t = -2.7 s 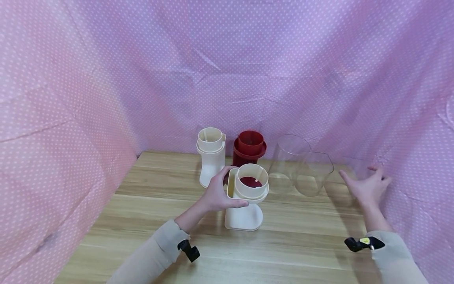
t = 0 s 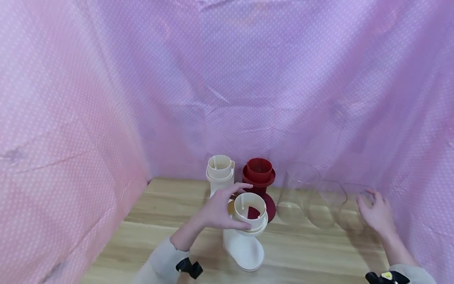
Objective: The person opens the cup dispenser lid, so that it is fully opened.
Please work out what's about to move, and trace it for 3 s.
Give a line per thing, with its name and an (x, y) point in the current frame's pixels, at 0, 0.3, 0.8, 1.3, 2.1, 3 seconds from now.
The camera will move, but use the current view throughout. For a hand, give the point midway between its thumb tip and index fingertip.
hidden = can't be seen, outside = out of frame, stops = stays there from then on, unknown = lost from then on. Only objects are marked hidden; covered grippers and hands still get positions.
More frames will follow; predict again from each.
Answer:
large cream plastic dispenser base: (245, 230) (244, 230) (241, 230) (241, 229) (206, 205) (186, 179)
left hand: (251, 209) (252, 206) (248, 206) (244, 208) (204, 181) (181, 158)

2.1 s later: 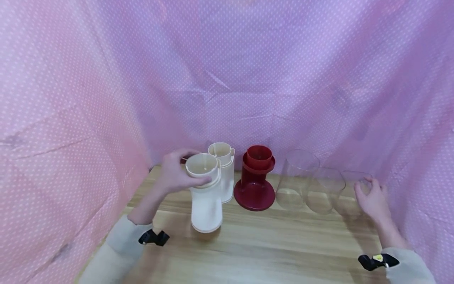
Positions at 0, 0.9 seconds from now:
large cream plastic dispenser base: (205, 192) (186, 167)
left hand: (203, 169) (180, 147)

